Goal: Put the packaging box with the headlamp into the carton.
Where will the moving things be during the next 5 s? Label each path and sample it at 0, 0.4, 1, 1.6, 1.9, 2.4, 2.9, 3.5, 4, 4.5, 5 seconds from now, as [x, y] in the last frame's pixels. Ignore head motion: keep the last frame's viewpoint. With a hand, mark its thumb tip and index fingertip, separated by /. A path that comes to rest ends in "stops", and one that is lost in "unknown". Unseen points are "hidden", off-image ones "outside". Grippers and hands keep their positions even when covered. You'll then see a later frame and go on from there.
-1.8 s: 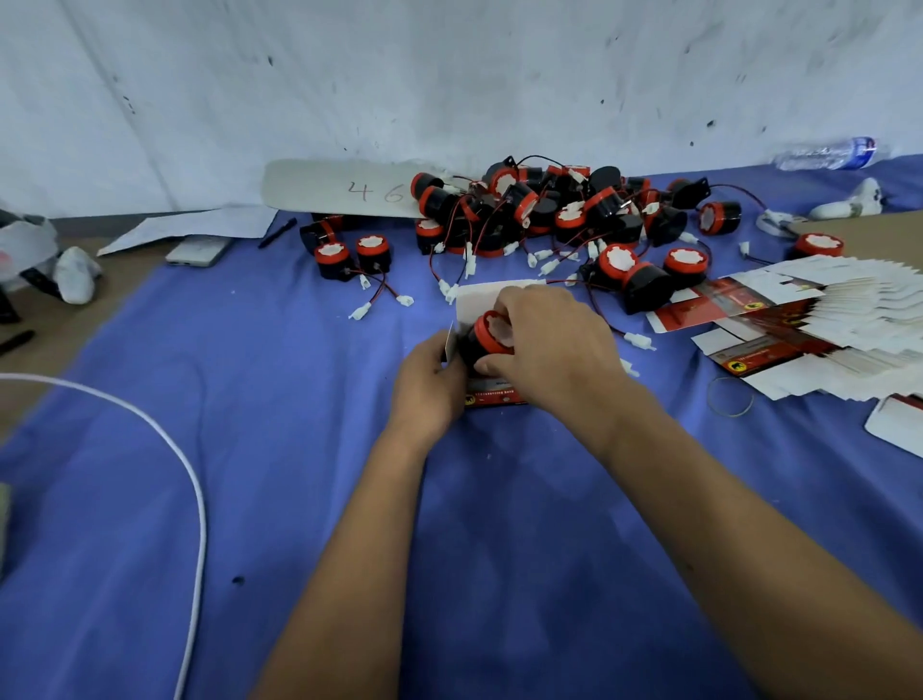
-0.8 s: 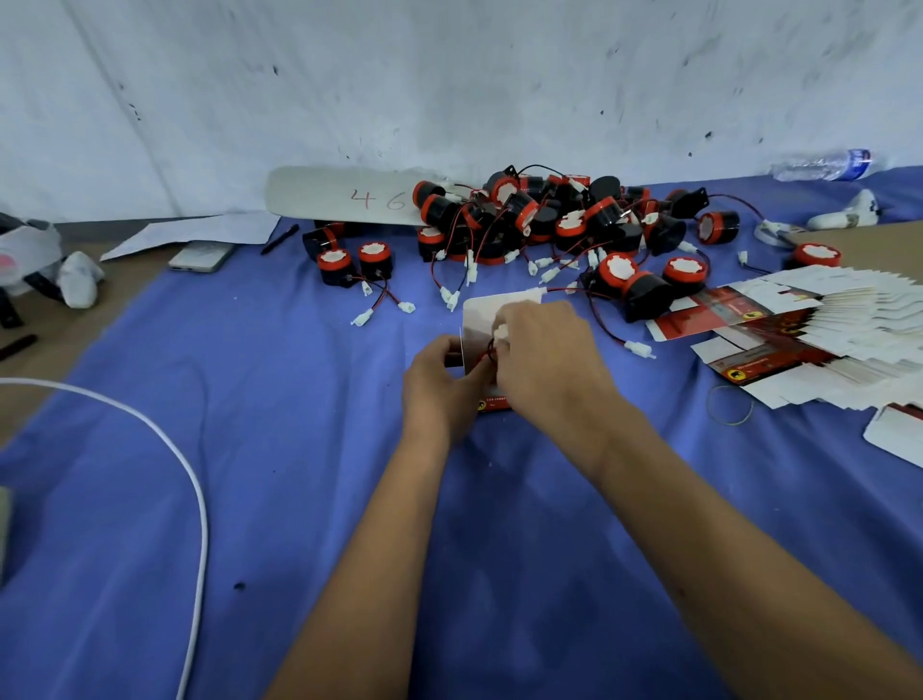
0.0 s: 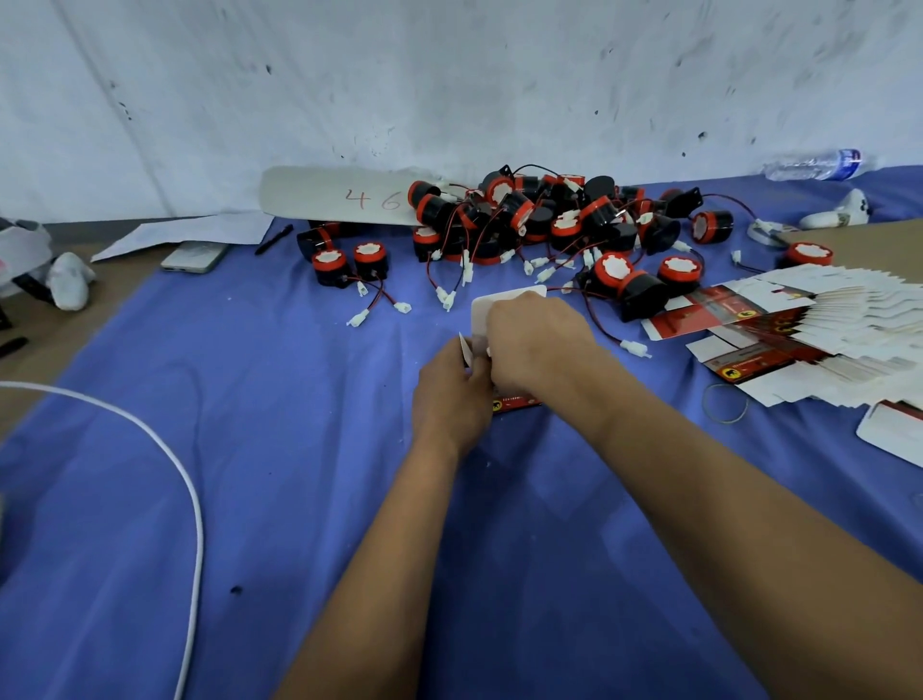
red and white packaging box: [506, 375] [516, 374] [515, 369] [508, 358] [504, 354] [502, 353] [511, 317] [518, 371] [513, 363] [518, 363] [538, 372]
red and black headlamp with wire: [501, 366] [507, 368] [516, 366] hidden hidden hidden hidden hidden hidden hidden [534, 371]
left hand: [477, 360]/[475, 378] [494, 346]/[492, 371] [502, 355]/[501, 356] [506, 354]/[505, 359] [509, 353]/[504, 358] [506, 355]/[502, 365] [488, 364]/[490, 373] [501, 367]/[509, 368] [526, 401]/[515, 367] [523, 402]/[521, 367] [515, 407]/[523, 356]
right hand: [507, 355]/[508, 345] [525, 350]/[518, 372] [543, 327]/[540, 334] [534, 345]/[525, 350] [529, 332]/[520, 331] [519, 338]/[515, 315] [471, 333]/[507, 364] [497, 326]/[500, 344] [499, 362]/[506, 362] [511, 369]/[511, 386] [590, 315]/[583, 315]

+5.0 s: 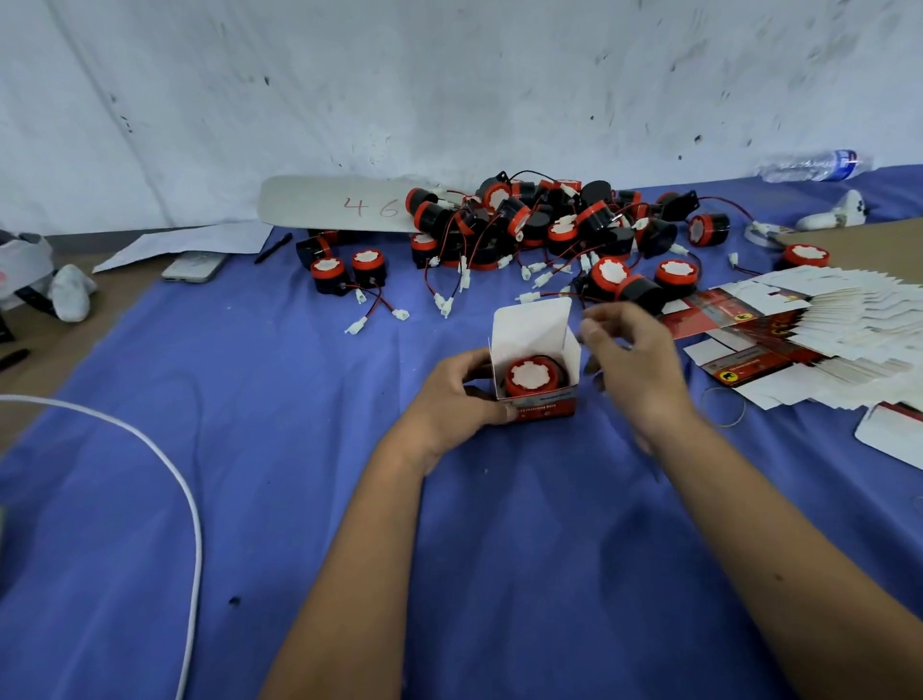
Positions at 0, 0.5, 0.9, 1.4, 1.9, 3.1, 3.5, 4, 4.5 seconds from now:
red and white packaging box: [535, 378] [531, 385] [536, 388] [529, 389] stops
left hand: [513, 413]/[520, 362] [506, 369]/[519, 361] [523, 363]/[527, 359] [501, 367]/[520, 360] [504, 367]/[517, 347] [521, 418]/[516, 388] [523, 428]/[515, 372] [526, 421]/[515, 367] [525, 424]/[513, 351]
right hand: [586, 320]/[579, 321] [550, 348]/[539, 356] [551, 361]/[548, 362] [566, 350]/[527, 351] [543, 366]/[533, 350] [527, 410]/[532, 368] [524, 413]/[521, 366] [529, 387]/[512, 356] [522, 390]/[507, 364]

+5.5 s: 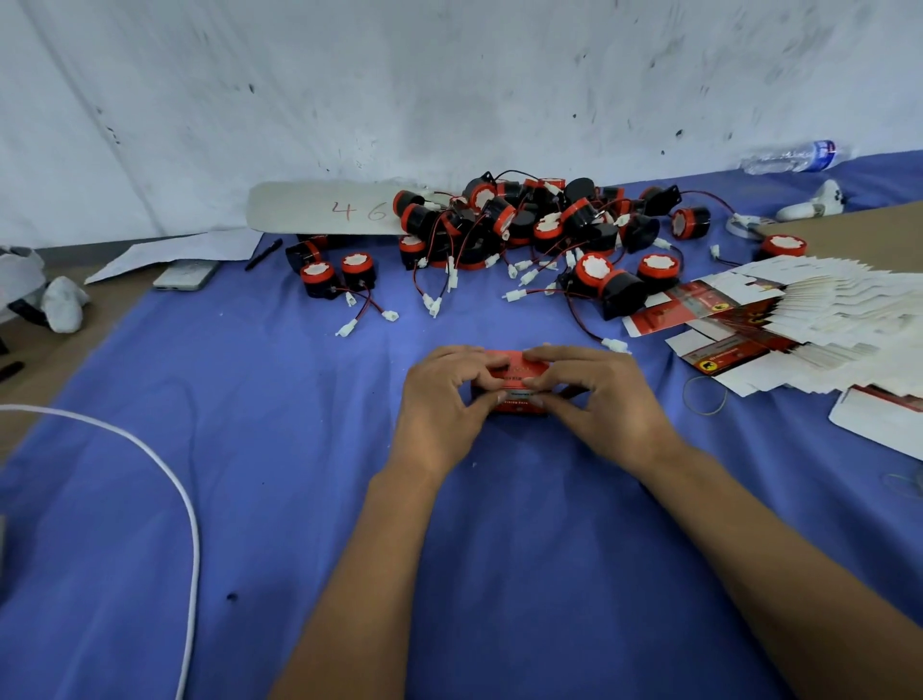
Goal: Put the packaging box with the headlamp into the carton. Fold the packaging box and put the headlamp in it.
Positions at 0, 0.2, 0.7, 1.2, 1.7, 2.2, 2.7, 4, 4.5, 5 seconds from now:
red and white packaging box: [513, 382] [517, 378] [792, 332] outside hidden hidden hidden hidden hidden hidden
red and white packaging box: [685, 306] [685, 306] hidden hidden hidden [755, 291] [690, 269] [503, 342] [523, 341] [505, 351]
left hand: [497, 394]/[493, 391] [499, 398]/[495, 391] [761, 321]/[762, 319] unknown
right hand: [536, 397]/[534, 385] [521, 395]/[523, 379] [807, 335]/[796, 303] outside outside [817, 286]/[798, 271] [760, 276]/[751, 270] [496, 361]/[523, 299] [543, 323]/[509, 338] [532, 333]/[559, 302]

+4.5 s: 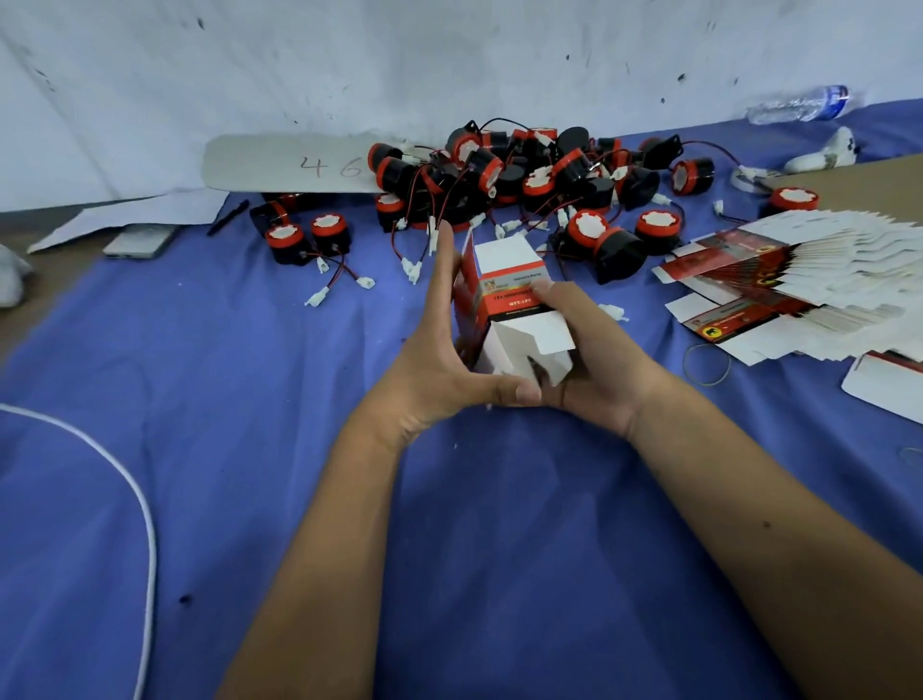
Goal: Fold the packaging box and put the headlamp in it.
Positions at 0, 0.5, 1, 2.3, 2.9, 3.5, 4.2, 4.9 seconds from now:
red and white packaging box: [509, 309] [489, 319] [501, 326] [523, 305] [475, 322] [527, 322] [515, 317] [490, 308]
left hand: [541, 391]/[450, 238] [503, 353]/[470, 282] [462, 360]/[505, 281] [529, 355]/[482, 260] [442, 283]/[467, 258] [580, 349]/[534, 243] [521, 326]/[484, 267] [475, 288]/[487, 291]
right hand: [531, 287]/[493, 305] [519, 299]/[550, 264] [483, 373]/[503, 270] [542, 341]/[544, 244] [505, 303]/[481, 262] [540, 331]/[537, 245] [546, 312]/[514, 269] [557, 257]/[510, 245]

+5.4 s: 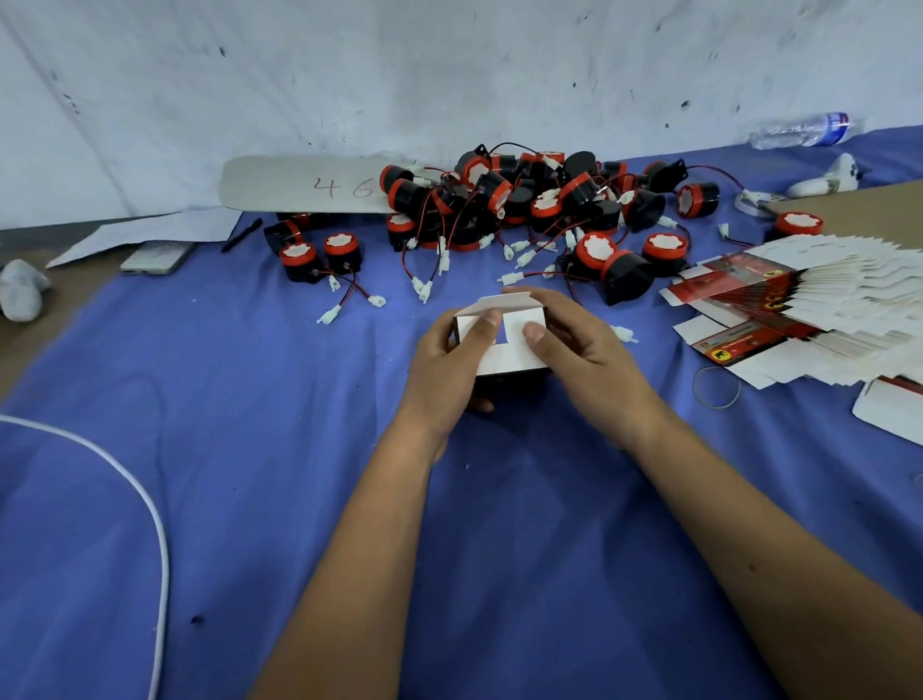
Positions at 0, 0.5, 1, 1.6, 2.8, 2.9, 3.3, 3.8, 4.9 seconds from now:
red and white packaging box: [502, 338] [490, 318] [502, 313] [493, 323] [549, 325] [551, 324] [560, 327] [531, 309] [469, 345]
red and black headlamp with wire: [626, 276] [626, 276] [626, 276] [626, 276] [626, 276] [626, 276] [626, 276] [626, 276] [549, 327]
left hand: [492, 313]/[497, 313] [499, 320]/[460, 257] [505, 311]/[461, 248] [473, 302]/[488, 270] [501, 318]/[511, 284] [499, 317]/[512, 287] [515, 324]/[530, 297] [476, 319]/[490, 308] [421, 367]/[439, 349]
right hand: [527, 330]/[504, 297] [537, 339]/[503, 296] [524, 328]/[523, 259] [505, 332]/[504, 279] [538, 323]/[556, 292] [540, 324]/[560, 291] [545, 326]/[573, 297] [529, 336]/[571, 267] [519, 344]/[553, 324]

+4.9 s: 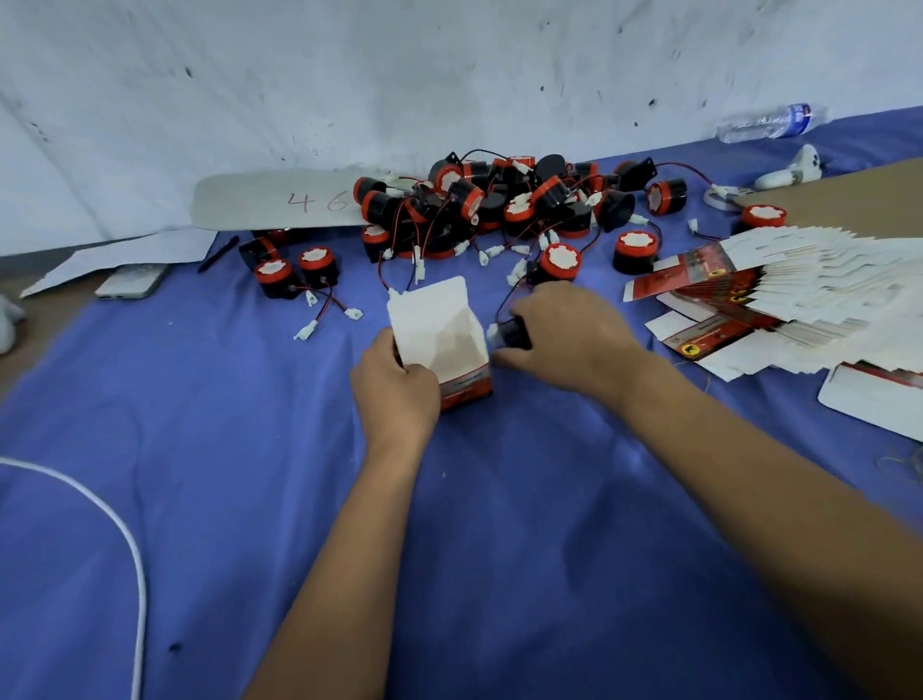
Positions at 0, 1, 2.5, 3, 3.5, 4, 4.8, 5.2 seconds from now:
red and white packaging box: [443, 354] [432, 361] [460, 364] [442, 355] [451, 354] stops
red and black headlamp with wire: [519, 332] [440, 333] [456, 359] hidden hidden hidden hidden hidden
left hand: [396, 379]/[413, 360] [400, 345]/[419, 360] [430, 345]/[438, 356] [439, 345]/[438, 368] [441, 364]/[441, 361] [430, 363]/[441, 352] [446, 368]/[456, 338] [453, 361]/[456, 335]
right hand: [492, 350]/[526, 329] [417, 351]/[437, 302] [452, 306]/[450, 312] [468, 337]/[461, 347] [419, 333]/[452, 344] [425, 335]/[434, 312] [437, 344]/[436, 363] [434, 335]/[436, 351]

